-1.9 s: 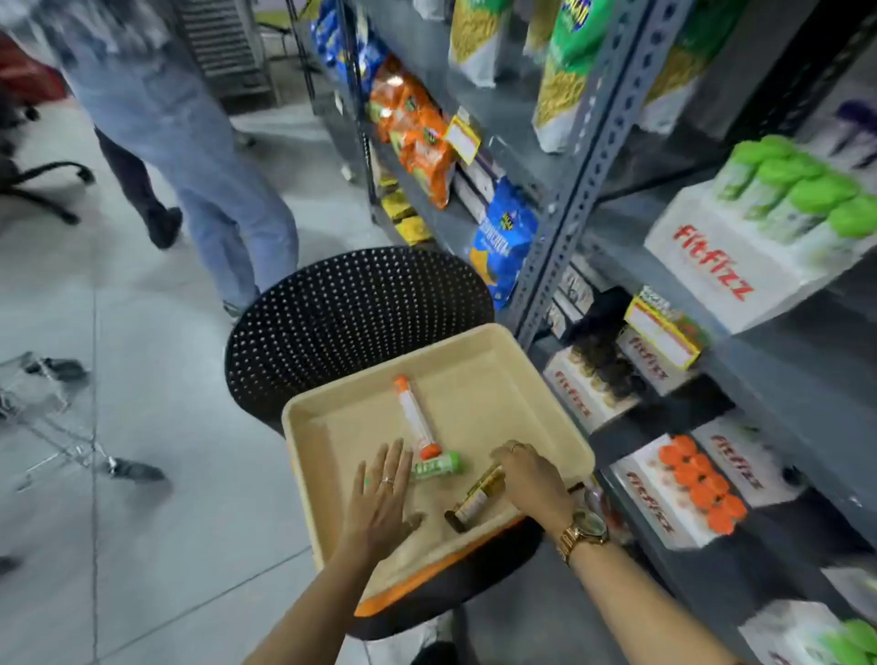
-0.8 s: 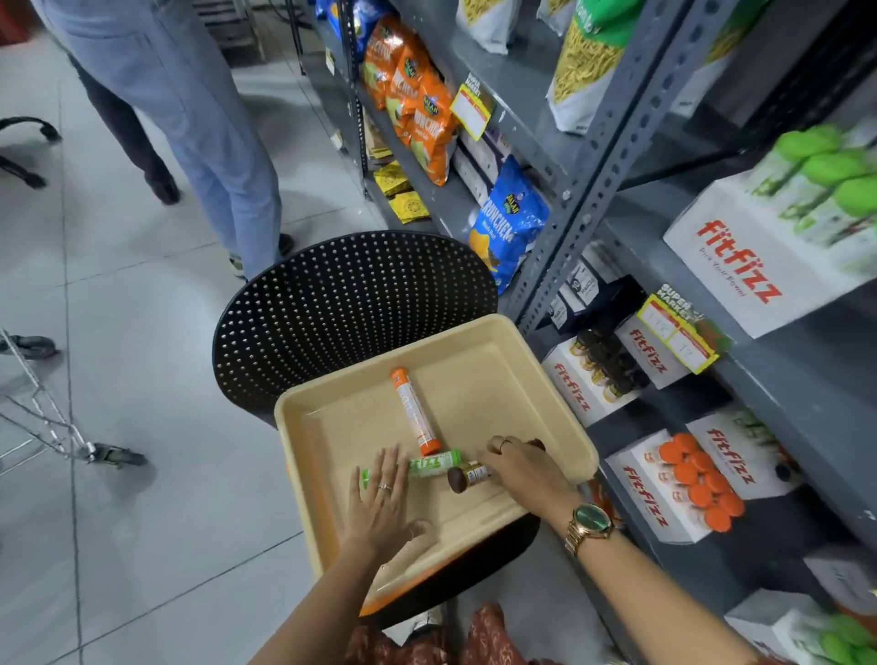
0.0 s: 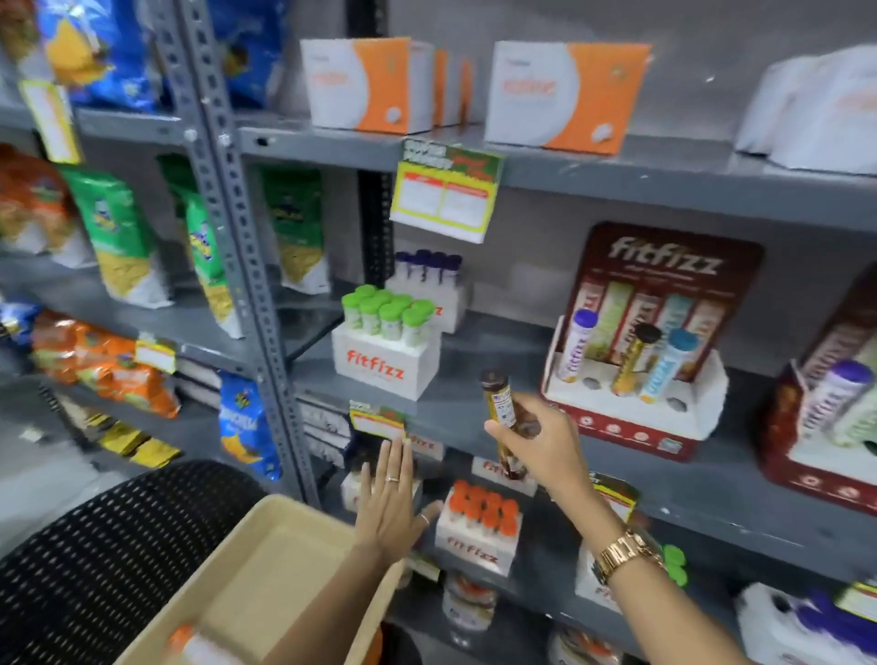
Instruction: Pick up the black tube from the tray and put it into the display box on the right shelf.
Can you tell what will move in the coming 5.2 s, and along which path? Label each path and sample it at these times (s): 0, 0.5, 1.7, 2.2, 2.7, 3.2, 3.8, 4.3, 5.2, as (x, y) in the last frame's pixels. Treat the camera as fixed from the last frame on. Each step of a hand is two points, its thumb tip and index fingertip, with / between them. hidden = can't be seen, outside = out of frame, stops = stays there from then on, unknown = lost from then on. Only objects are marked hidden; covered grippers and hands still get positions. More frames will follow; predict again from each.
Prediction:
black and gold tube: (504, 425) (719, 380) outside outside outside outside outside outside outside
left hand: (449, 493)/(413, 435) (602, 450)/(560, 394) (789, 524)/(750, 459) (792, 524)/(752, 461) (799, 526)/(756, 462) (804, 527)/(756, 462) (792, 524)/(754, 462) (793, 526)/(754, 463) (590, 493)/(557, 445)
right hand: (493, 420)/(503, 395) (692, 372)/(704, 357) outside outside outside outside outside outside (628, 330)/(612, 329)

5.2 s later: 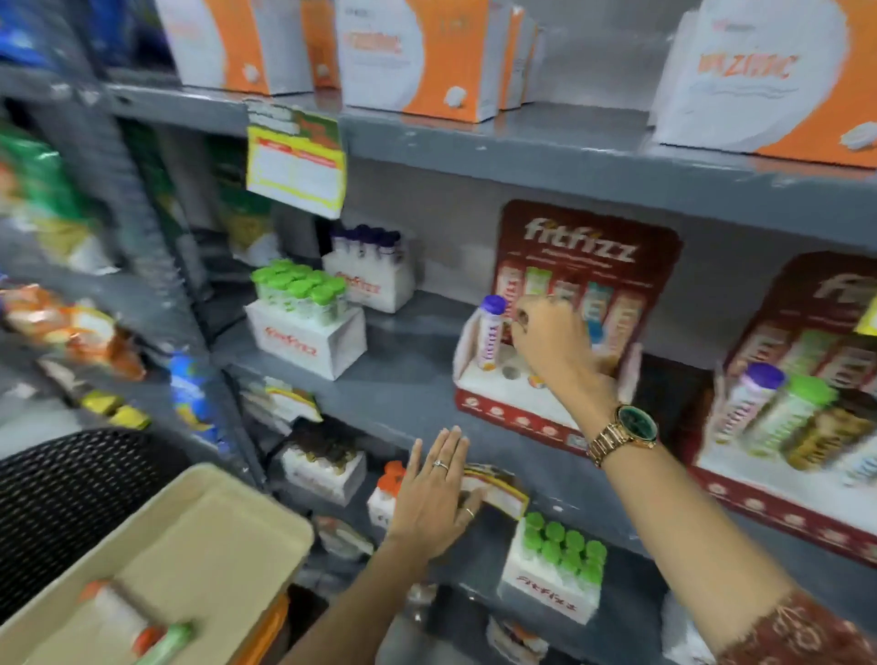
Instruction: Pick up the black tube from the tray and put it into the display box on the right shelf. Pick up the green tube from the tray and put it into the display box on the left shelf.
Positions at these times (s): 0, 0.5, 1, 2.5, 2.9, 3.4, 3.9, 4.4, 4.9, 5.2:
green-capped tube: (164, 647) (164, 647) outside (321, 401) (442, 360) (523, 342) (532, 338) (540, 337) (519, 327) (515, 334)
left hand: (469, 486)/(448, 435) (164, 639)/(125, 607) outside (304, 505)/(255, 465) (412, 426)/(383, 381) (458, 417)/(434, 381) stops
right hand: (514, 319)/(502, 318) (208, 447)/(202, 448) (164, 617)/(150, 618) (309, 372)/(332, 372) (433, 317)/(452, 324) (515, 305)/(537, 309) (534, 313)/(536, 302) (545, 317)/(540, 286) (529, 306)/(533, 274) (525, 311)/(520, 282)

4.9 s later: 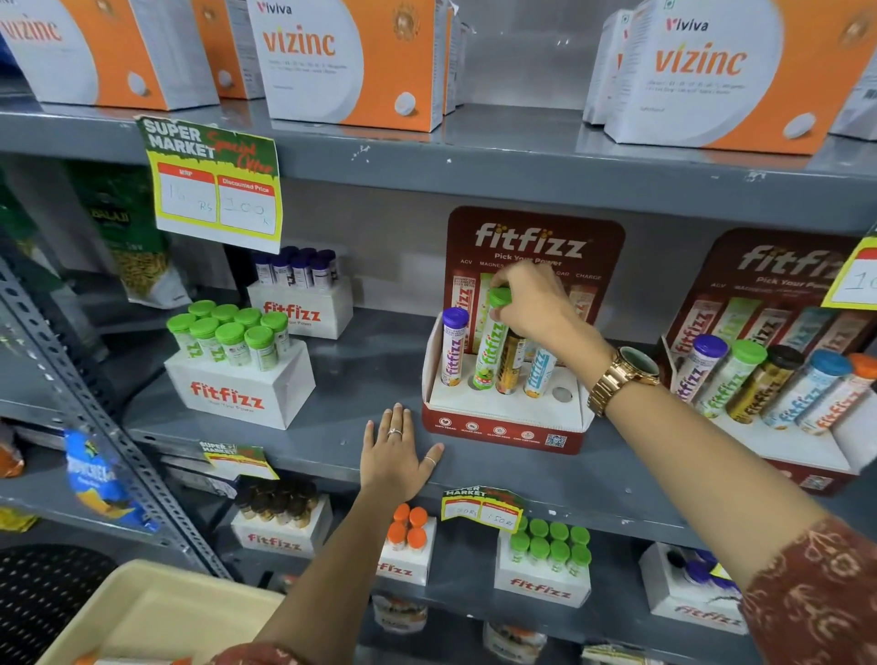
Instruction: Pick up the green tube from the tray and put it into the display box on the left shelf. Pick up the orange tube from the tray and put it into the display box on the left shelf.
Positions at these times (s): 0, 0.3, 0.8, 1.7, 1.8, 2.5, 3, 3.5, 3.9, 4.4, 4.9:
orange-capped tube: (130, 661) (130, 661) (130, 661) (130, 661) (130, 661) (130, 661) (130, 661) outside (177, 610) (356, 418) (502, 360)
left hand: (439, 437)/(406, 402) (440, 438)/(407, 402) (440, 438)/(407, 401) (317, 529)/(274, 487) (260, 580)/(212, 539) outside outside outside outside (312, 540)/(258, 494) (432, 436)/(398, 391)
right hand: (496, 314)/(493, 281) (490, 320)/(479, 290) (494, 330)/(478, 311) (337, 364)/(317, 354) (276, 413)/(253, 404) (116, 646)/(114, 639) outside/(169, 661) outside/(161, 652) (171, 597)/(184, 587) (348, 390)/(347, 382) (494, 325)/(502, 314)

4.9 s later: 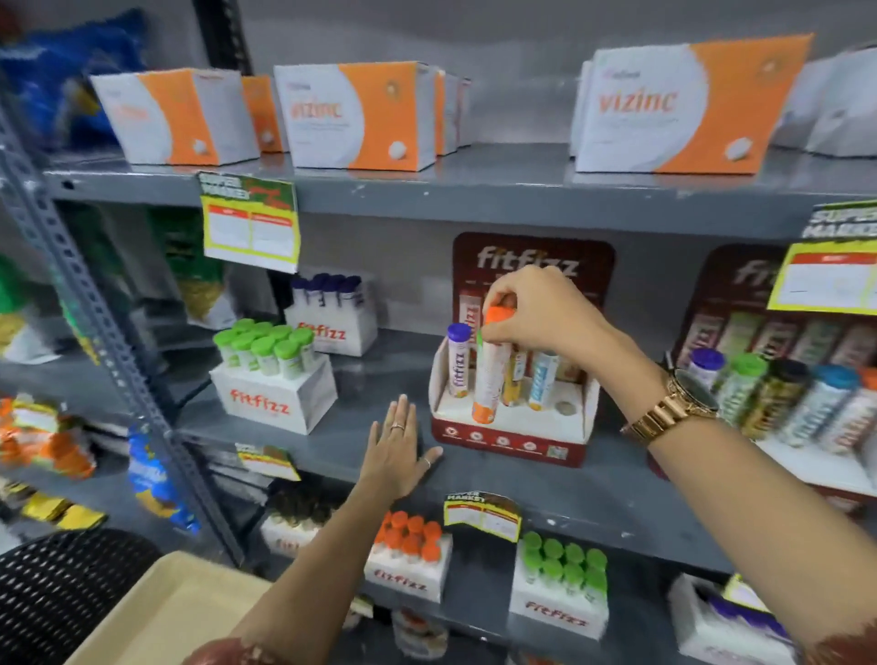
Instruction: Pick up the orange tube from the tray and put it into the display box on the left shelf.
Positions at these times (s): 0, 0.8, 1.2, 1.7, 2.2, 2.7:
orange-capped tube: (491, 366) (515, 363) (536, 366) (563, 369) (573, 367) (573, 377)
left hand: (439, 444)/(410, 402) (439, 445)/(414, 413) (445, 446)/(421, 415) stops
right hand: (479, 333)/(488, 323) (527, 349)/(513, 327) (529, 341)/(526, 320) (553, 337)/(554, 324) (576, 346)/(566, 331) (576, 361)/(561, 339)

